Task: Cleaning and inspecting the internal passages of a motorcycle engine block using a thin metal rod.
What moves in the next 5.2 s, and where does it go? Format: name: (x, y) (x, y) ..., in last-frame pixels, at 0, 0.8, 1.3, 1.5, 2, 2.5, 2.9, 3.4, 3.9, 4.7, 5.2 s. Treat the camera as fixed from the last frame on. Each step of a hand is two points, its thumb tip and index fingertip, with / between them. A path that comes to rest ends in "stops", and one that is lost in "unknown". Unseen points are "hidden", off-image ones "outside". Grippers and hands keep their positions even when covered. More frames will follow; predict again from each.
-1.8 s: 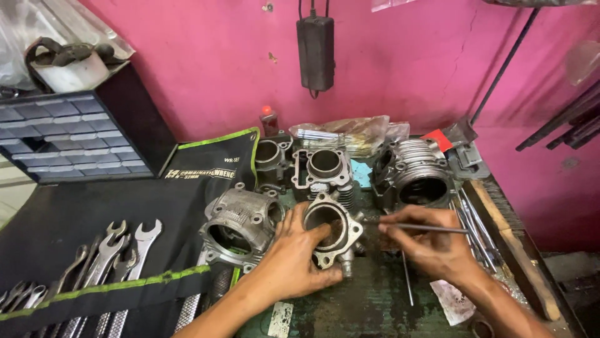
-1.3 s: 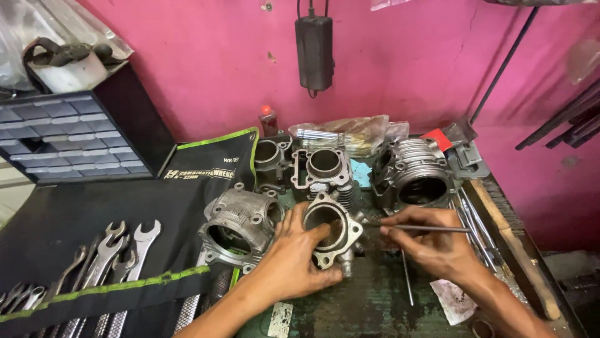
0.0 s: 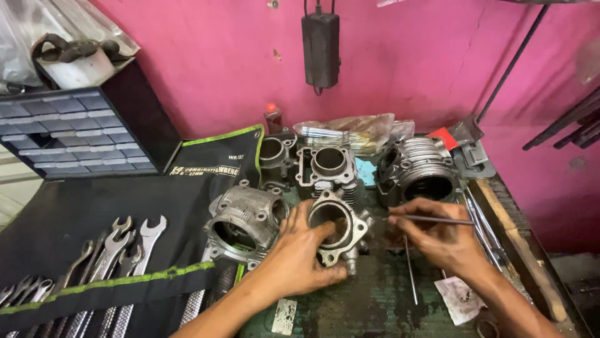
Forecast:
silver engine cylinder block with hose fittings: (335, 228) (335, 228) (335, 227) (334, 228) (336, 230) (336, 229) (338, 232) (350, 233) (345, 230) (343, 228) (344, 225)
thin metal rod: (427, 220) (434, 222) (432, 223) (435, 217) (429, 221) (427, 225) (437, 214) (426, 208) (433, 208) (423, 210) (421, 206)
left hand: (346, 275)/(335, 229) (346, 276)/(335, 231) (347, 276)/(335, 227) (346, 274)/(335, 229) (346, 276)/(338, 229) (346, 276)/(336, 227) (340, 280)/(343, 243) (348, 282)/(355, 246) (317, 278)/(342, 234) (311, 271)/(335, 223) (316, 272)/(333, 223)
right hand: (392, 222)/(390, 216) (395, 225)/(391, 219) (392, 231)/(389, 223) (395, 222)/(394, 215) (391, 233)/(391, 231) (390, 234)/(384, 227) (399, 225)/(390, 219) (393, 224)/(387, 221) (396, 226)/(395, 223) (391, 235)/(389, 230) (393, 229)/(391, 224)

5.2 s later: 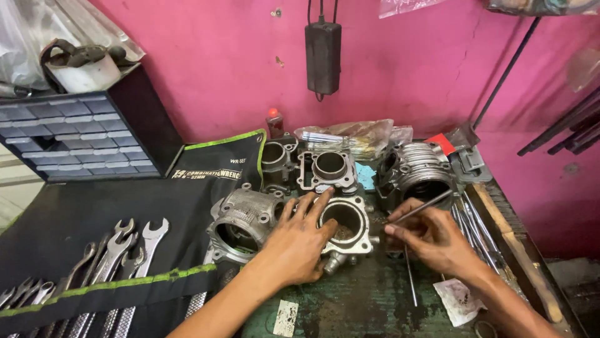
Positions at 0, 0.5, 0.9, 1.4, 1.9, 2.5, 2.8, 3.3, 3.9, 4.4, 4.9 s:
silver engine cylinder block with hose fittings: (344, 227) (344, 228) (345, 228) (344, 228) (345, 230) (343, 228) (343, 229) (337, 242) stops
thin metal rod: (419, 208) (416, 209) (411, 211) (406, 214) (407, 216) (411, 204) (411, 212) (426, 222) (440, 225) (449, 226) (443, 230)
left hand: (316, 274)/(333, 225) (315, 275)/(334, 229) (316, 274)/(333, 229) (316, 271)/(336, 228) (319, 272)/(335, 230) (315, 275)/(333, 227) (315, 280)/(335, 228) (344, 297)/(349, 196) (342, 296)/(331, 207) (343, 292)/(325, 206) (351, 300)/(335, 210)
right hand: (391, 231)/(390, 226) (386, 236)/(389, 230) (390, 235)/(390, 225) (381, 241)/(383, 235) (383, 243)/(383, 237) (382, 229)/(385, 220) (378, 232)/(385, 225) (386, 233)/(396, 230) (392, 227)/(402, 226) (395, 221)/(405, 221) (387, 230)/(397, 227)

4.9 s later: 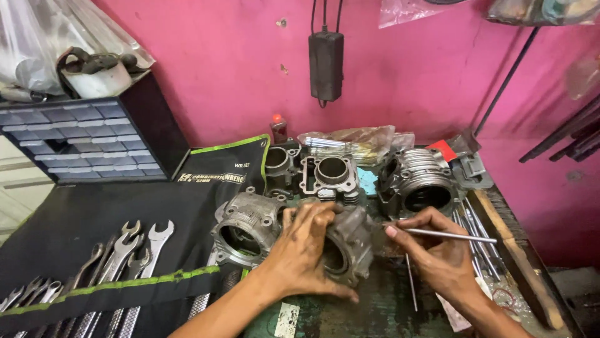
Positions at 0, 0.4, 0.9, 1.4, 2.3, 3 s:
silver engine cylinder block with hose fittings: (339, 244) (343, 248) (343, 254) (340, 237) (335, 223) (336, 221)
thin metal rod: (443, 234) (449, 234) (444, 220) (444, 215) (419, 200) (403, 184)
left hand: (352, 301)/(337, 213) (352, 292)/(356, 210) (339, 299)/(339, 223) (325, 271)/(330, 213) (317, 256)/(331, 198) (317, 257)/(330, 197)
right hand: (389, 234)/(399, 231) (394, 233)/(404, 232) (395, 233)/(404, 226) (400, 221)/(407, 220) (389, 226)/(390, 215) (383, 219)/(376, 192)

